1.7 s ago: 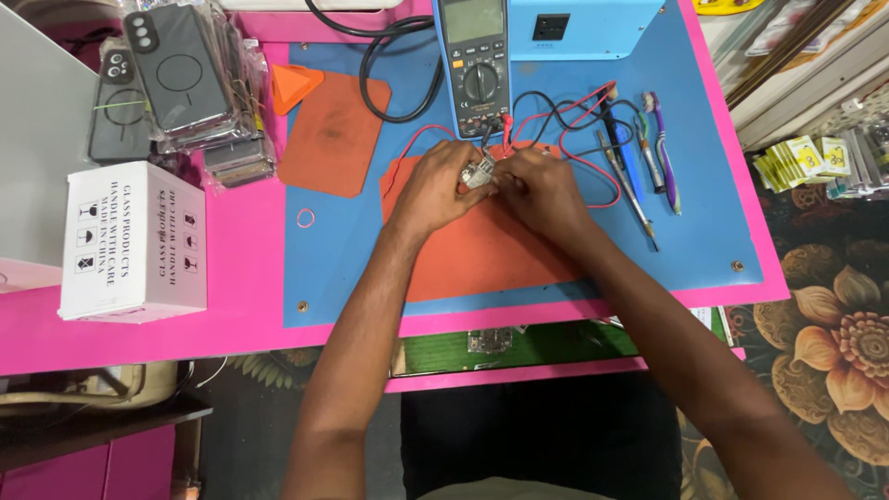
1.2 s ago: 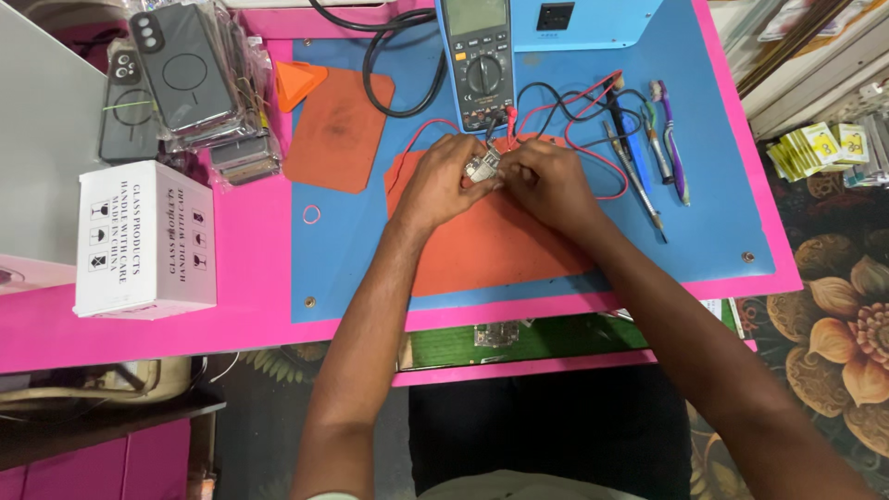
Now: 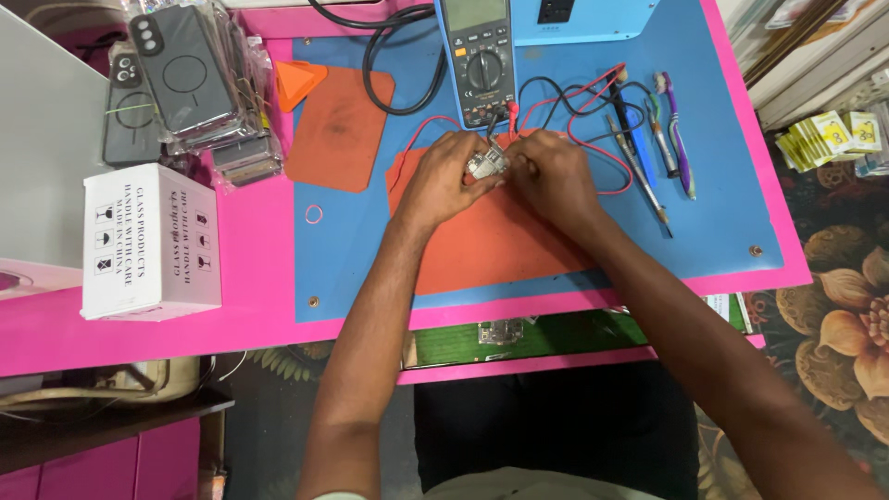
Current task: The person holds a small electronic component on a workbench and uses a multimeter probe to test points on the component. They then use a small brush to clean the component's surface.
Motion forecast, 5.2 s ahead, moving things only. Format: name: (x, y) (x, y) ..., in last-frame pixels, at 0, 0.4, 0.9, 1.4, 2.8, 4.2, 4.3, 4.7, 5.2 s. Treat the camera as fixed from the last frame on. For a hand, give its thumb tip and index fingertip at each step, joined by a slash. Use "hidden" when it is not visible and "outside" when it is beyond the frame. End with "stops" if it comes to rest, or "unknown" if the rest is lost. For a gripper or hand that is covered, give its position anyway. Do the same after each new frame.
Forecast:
small circuit board: (488, 162) (487, 164) (484, 162) (484, 164) (483, 154) (480, 169) (475, 162) (474, 159) (471, 154)
small metal blade: hidden hidden hidden hidden hidden (532, 133) (527, 130) (509, 138) hidden
left hand: (499, 183)/(483, 155) (500, 184)/(482, 156) (498, 183)/(481, 155) (497, 181)/(480, 153) (474, 168)/(470, 153) (469, 151)/(456, 148) (469, 181)/(468, 146) (462, 178)/(473, 146) (465, 171)/(471, 139)
right hand: (515, 162)/(511, 157) (513, 166)/(510, 161) (509, 163)/(507, 160) (509, 172)/(504, 161) (522, 147)/(526, 146) (540, 128)/(539, 125) (531, 135)/(530, 135) (525, 138)/(522, 135) (500, 200)/(486, 182)

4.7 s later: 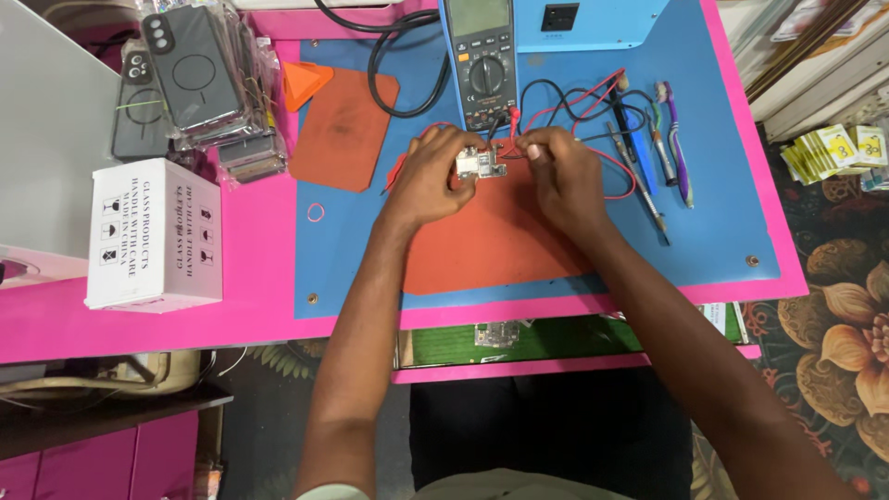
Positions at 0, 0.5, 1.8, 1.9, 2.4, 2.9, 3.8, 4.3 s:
purple toothbrush: (676, 144) (676, 144) (707, 105) (630, 134) (527, 208) (524, 208) (524, 208) (542, 195)
small metal blade: (515, 144) hidden (551, 194) (551, 194) hidden hidden hidden hidden
left hand: (468, 182)/(480, 151) (471, 176)/(478, 144) (478, 193)/(482, 162) (481, 193)/(482, 164) (480, 195)/(481, 166) (485, 196)/(484, 166) (486, 205)/(487, 162) (489, 210)/(488, 171)
right hand: (531, 144)/(528, 141) (505, 205)/(492, 186) (694, 118)/(701, 110) (638, 142)/(646, 141) (516, 203)/(524, 204) (517, 212)/(514, 194) (517, 207)/(518, 196) (528, 205)/(526, 190)

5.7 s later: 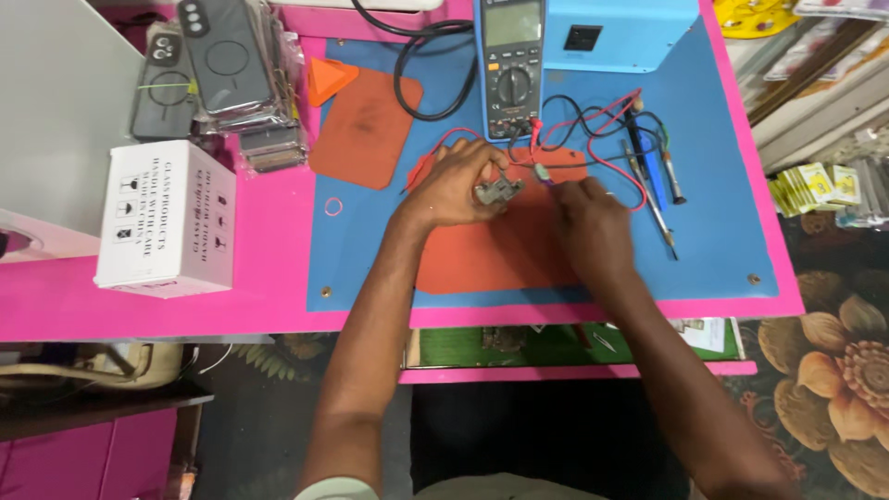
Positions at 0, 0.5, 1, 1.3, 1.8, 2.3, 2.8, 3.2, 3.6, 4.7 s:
purple toothbrush: (569, 212) (559, 205) (548, 230) (549, 228) (547, 230) (548, 216) (549, 226) (548, 223) (631, 220) (661, 195)
small metal blade: (561, 204) (561, 204) (561, 204) (561, 204) (561, 204) (561, 204) (561, 204) (561, 204) (561, 204) (558, 174)
left hand: (499, 212)/(502, 171) (491, 214)/(508, 166) (492, 215)/(512, 159) (495, 219)/(515, 157) (494, 214)/(515, 155) (489, 218)/(518, 143) (491, 214)/(517, 141) (491, 211)/(516, 139) (493, 215)/(516, 143) (491, 208)/(505, 172)
right hand: (548, 211)/(551, 203) (544, 208)/(547, 204) (531, 230)/(534, 213) (521, 224)/(523, 210) (524, 223)/(524, 215) (533, 221)/(537, 214) (531, 229)/(534, 221) (529, 229)/(531, 219) (610, 213)/(609, 192) (565, 181)/(568, 181)

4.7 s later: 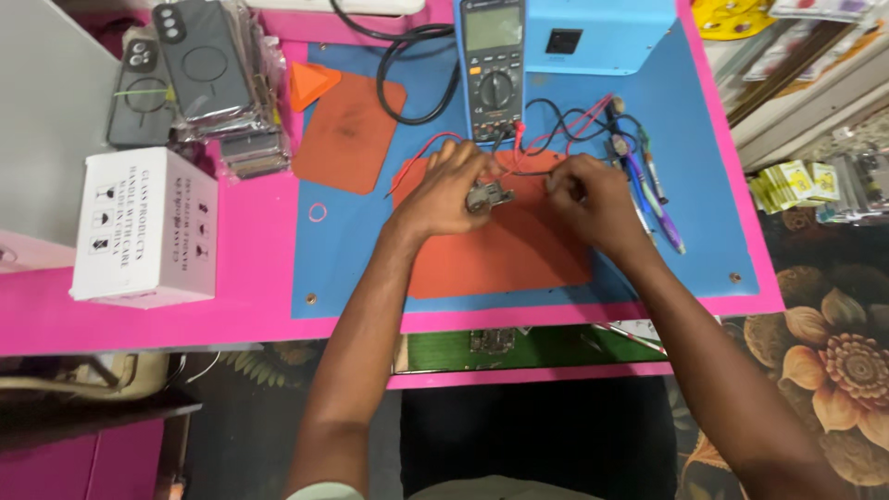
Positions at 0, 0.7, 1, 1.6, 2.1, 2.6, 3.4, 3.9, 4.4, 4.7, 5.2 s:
small circuit board: (488, 196) (490, 174) (475, 192) (494, 186) (480, 216) (480, 216) (480, 216) (480, 216) (494, 190) (500, 199) (502, 196)
small metal blade: (547, 176) (520, 177) (526, 170) (523, 173) hidden hidden hidden hidden hidden (531, 190) (527, 200)
left hand: (481, 212)/(494, 175) (481, 187)/(496, 148) (472, 188)/(483, 166) (492, 210)/(501, 170) (482, 197)/(487, 194) (484, 190)/(482, 162) (479, 109)/(466, 82) (470, 111)/(452, 81) (494, 206)/(487, 176) (501, 211)/(503, 185) (497, 216)/(505, 184)
right hand: (555, 183)/(557, 183) (526, 183)/(528, 173) (533, 174)/(532, 171) (534, 172)/(535, 169) (533, 182)/(532, 179) (539, 164)/(534, 164) (524, 167)/(525, 165) (527, 163)/(524, 155) (537, 183)/(540, 168) (534, 194)/(535, 185) (529, 209)/(523, 198)

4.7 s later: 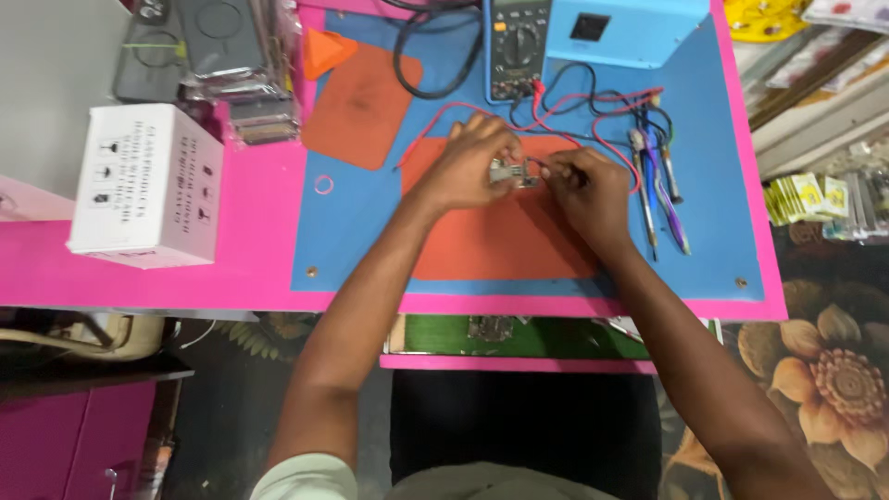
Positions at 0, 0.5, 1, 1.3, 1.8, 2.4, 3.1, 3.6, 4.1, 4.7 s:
small circuit board: (511, 172) (513, 170) (515, 171) (510, 172) (509, 170) (511, 167) (512, 167) (512, 167) (512, 166) (506, 189)
small metal blade: (545, 165) (540, 176) (530, 184) (525, 185) (527, 183) (524, 185) (524, 183) (531, 177) hidden hidden
left hand: (513, 186)/(515, 159) (507, 192)/(518, 158) (501, 193)/(517, 160) (502, 195)/(515, 164) (501, 190)/(511, 162) (504, 189)/(514, 162) (504, 189)/(512, 160) (504, 189)/(511, 160) (506, 186)/(513, 160) (498, 211)/(509, 180)
right hand: (547, 169)/(550, 160) (541, 185)/(536, 173) (531, 194)/(536, 184) (530, 192)/(533, 182) (528, 195)/(534, 184) (527, 194)/(535, 186) (525, 193)/(533, 184) (530, 194)/(536, 186) (533, 193)/(542, 185) (529, 217)/(534, 206)

